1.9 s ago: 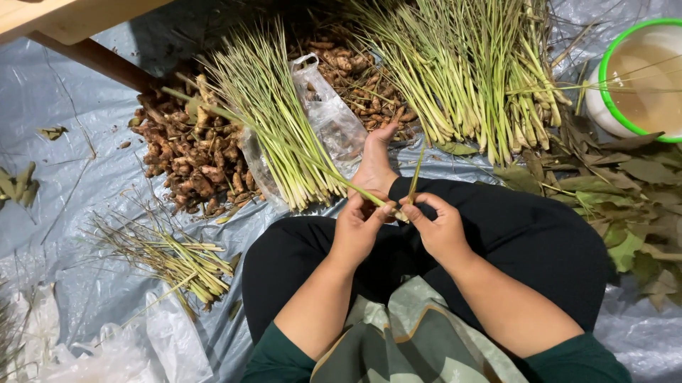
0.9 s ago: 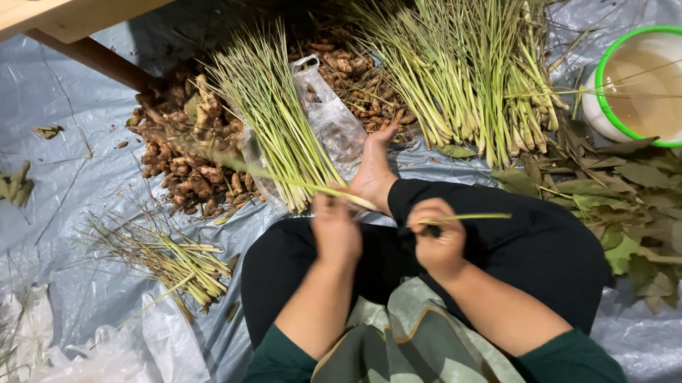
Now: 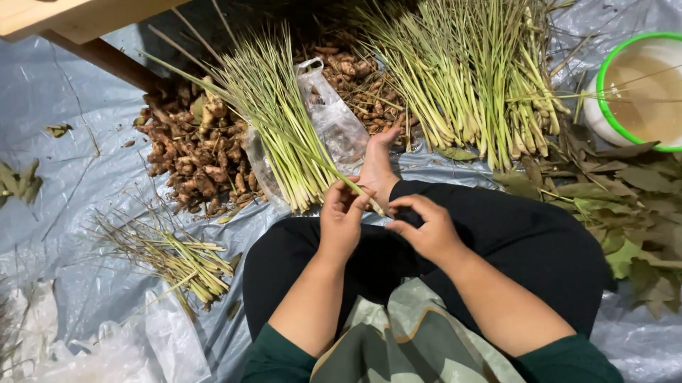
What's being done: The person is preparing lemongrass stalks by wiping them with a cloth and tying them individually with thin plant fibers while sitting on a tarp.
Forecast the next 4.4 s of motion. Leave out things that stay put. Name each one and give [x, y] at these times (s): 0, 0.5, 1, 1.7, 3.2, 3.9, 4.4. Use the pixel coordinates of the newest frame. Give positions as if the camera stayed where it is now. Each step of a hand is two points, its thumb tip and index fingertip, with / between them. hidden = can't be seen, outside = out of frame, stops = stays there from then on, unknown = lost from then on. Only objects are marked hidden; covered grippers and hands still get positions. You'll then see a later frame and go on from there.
lemongrass stalk: [293, 144] [281, 158] [298, 149] [308, 153] [337, 124] [366, 117] [417, 128]
black cloth: hidden hidden [414, 234] [414, 234] [415, 208] [388, 210] [407, 199]
left hand: [368, 195]/[357, 178] [364, 196]/[352, 177] [374, 200]/[363, 175] [374, 203]/[369, 179] [387, 205]/[385, 182] [373, 201]/[366, 192] [397, 213]/[395, 201]
right hand: [386, 224]/[390, 207] [395, 216]/[400, 224] [389, 220]/[393, 207] [433, 185]/[433, 192] [425, 193]/[428, 176] [397, 219]/[397, 204] [430, 195]/[421, 187]

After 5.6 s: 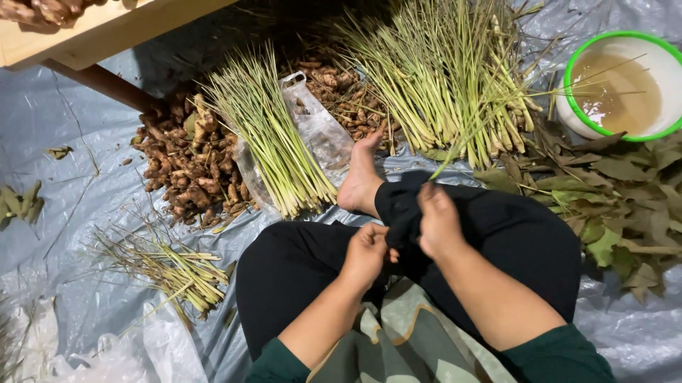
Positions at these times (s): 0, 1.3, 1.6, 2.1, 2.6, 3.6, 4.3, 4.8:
lemongrass stalk: [450, 157] [410, 177] [439, 166] [467, 158] [395, 214] [403, 180] [403, 182] [419, 183]
black cloth: [403, 211] [389, 217] [409, 209] [435, 197] [514, 143] [395, 233] [401, 229] [407, 228]
left hand: [388, 238]/[391, 234] [379, 237]/[380, 227] [389, 244]/[390, 234] [386, 270]/[387, 272] [361, 277]/[359, 273] [383, 243]/[388, 242] [383, 244]/[391, 241] [388, 242]/[395, 246]
right hand: [430, 186]/[424, 195] [402, 198]/[395, 200] [431, 178]/[425, 182] [463, 164]/[449, 166] [551, 130]/[530, 127] [393, 214]/[392, 205] [394, 214]/[398, 209] [405, 210]/[407, 206]

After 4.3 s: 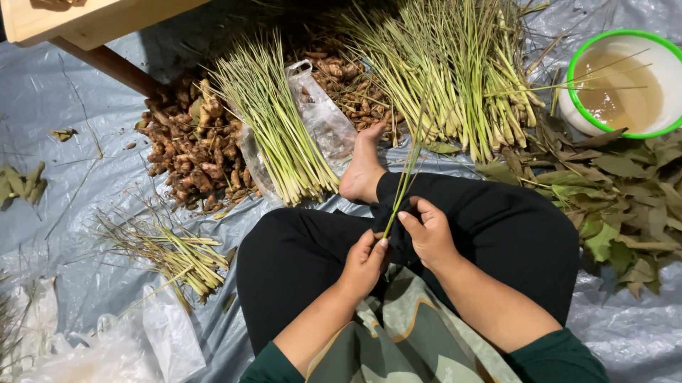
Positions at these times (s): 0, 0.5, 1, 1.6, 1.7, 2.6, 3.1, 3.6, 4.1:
lemongrass stalk: [406, 181] [422, 182] [436, 193] [399, 196] [398, 189] [419, 191] [434, 195] [410, 204] [405, 189]
black cloth: [403, 229] [408, 227] [444, 204] [495, 176] [435, 195] [410, 227] [442, 212] [544, 153] [378, 216]
left hand: [384, 243]/[392, 240] [389, 241]/[396, 245] [394, 247]/[401, 252] [374, 238]/[387, 238] [374, 235]/[386, 234] [386, 240]/[393, 241] [394, 247]/[401, 248] [383, 246]/[390, 246] [385, 245]/[381, 236]
right hand: [397, 213]/[401, 208] [407, 209]/[410, 205] [462, 179]/[464, 176] [528, 162]/[511, 155] [463, 175]/[454, 173] [409, 209]/[407, 199] [455, 185]/[451, 182] [594, 139]/[566, 128] [389, 217]/[386, 206]

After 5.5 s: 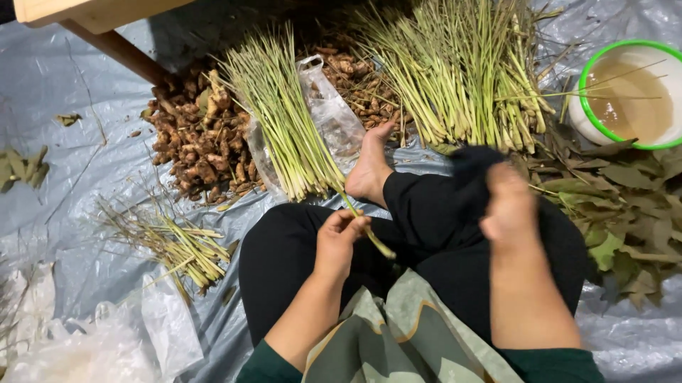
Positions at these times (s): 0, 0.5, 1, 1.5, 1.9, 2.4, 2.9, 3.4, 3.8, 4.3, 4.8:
lemongrass stalk: [328, 176] [302, 187] [308, 183] [327, 182] [327, 184] [330, 185] [368, 193] [300, 182] [312, 186] [303, 182] [273, 184]
black cloth: [471, 183] [362, 234] hidden hidden hidden hidden hidden hidden hidden hidden hidden
left hand: [364, 218]/[361, 211] [335, 213]/[333, 209] [335, 210]/[334, 203] [355, 219]/[355, 213] [353, 221]/[357, 215] [355, 222]/[357, 215] [367, 238]/[370, 226] [340, 218]/[338, 209] [357, 224]/[352, 215] [349, 219]/[346, 212] [318, 199]/[314, 193]
right hand: [498, 173]/[494, 165] [363, 237]/[371, 248] [373, 233]/[377, 234] [366, 235]/[367, 235] [367, 234]/[367, 237] [361, 240]/[364, 237] [415, 195]/[414, 202] [370, 248]/[368, 237] [379, 229]/[379, 232] [364, 236]/[364, 239] [390, 217]/[393, 228]

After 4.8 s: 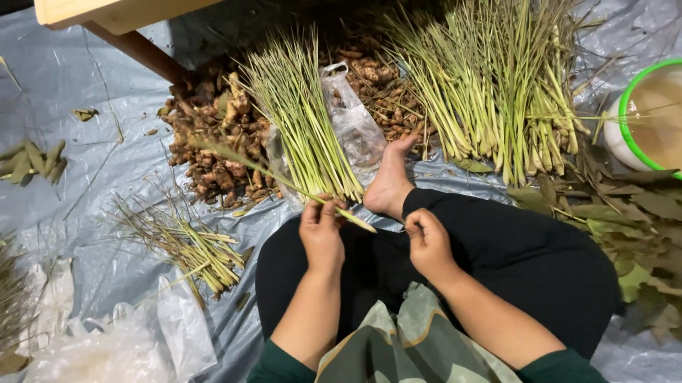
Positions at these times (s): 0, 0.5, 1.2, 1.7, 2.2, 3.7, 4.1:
lemongrass stalk: [286, 183] [305, 146] hidden hidden hidden hidden hidden
peeled lemongrass sheath: [425, 137] [425, 137] [425, 137] [425, 137] [425, 137] [379, 138] [377, 138]
left hand: [330, 199]/[327, 193] [326, 167]/[309, 161] [378, 176]/[383, 162] [364, 178]/[362, 163] [372, 172]/[368, 160] [380, 158]/[391, 158] [380, 157]/[390, 157]
right hand: [404, 221]/[407, 232] [497, 164]/[499, 158] [462, 161]/[456, 161] [457, 154]/[457, 160] [452, 149]/[457, 151] [425, 131]/[428, 118] [428, 127]/[431, 123]

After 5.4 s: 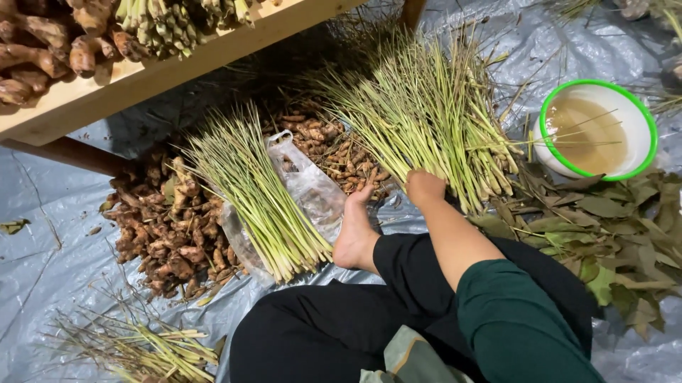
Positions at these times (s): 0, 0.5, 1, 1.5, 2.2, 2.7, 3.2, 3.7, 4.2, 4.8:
black cloth: hidden hidden hidden [432, 258] [369, 293] [389, 278] [384, 314] stops
lemongrass stalk: hidden hidden [359, 159] [289, 210] [335, 204] [266, 226] [301, 204] [295, 203] [303, 187] [318, 198]
right hand: [409, 185]/[413, 185] [403, 186]/[410, 185] [410, 252]/[407, 250] [443, 243]/[444, 219] [367, 280]/[363, 283] [402, 242]/[385, 247] [374, 276]/[370, 281] [371, 282]/[368, 278] [375, 272]/[375, 253] [377, 276]/[372, 263]

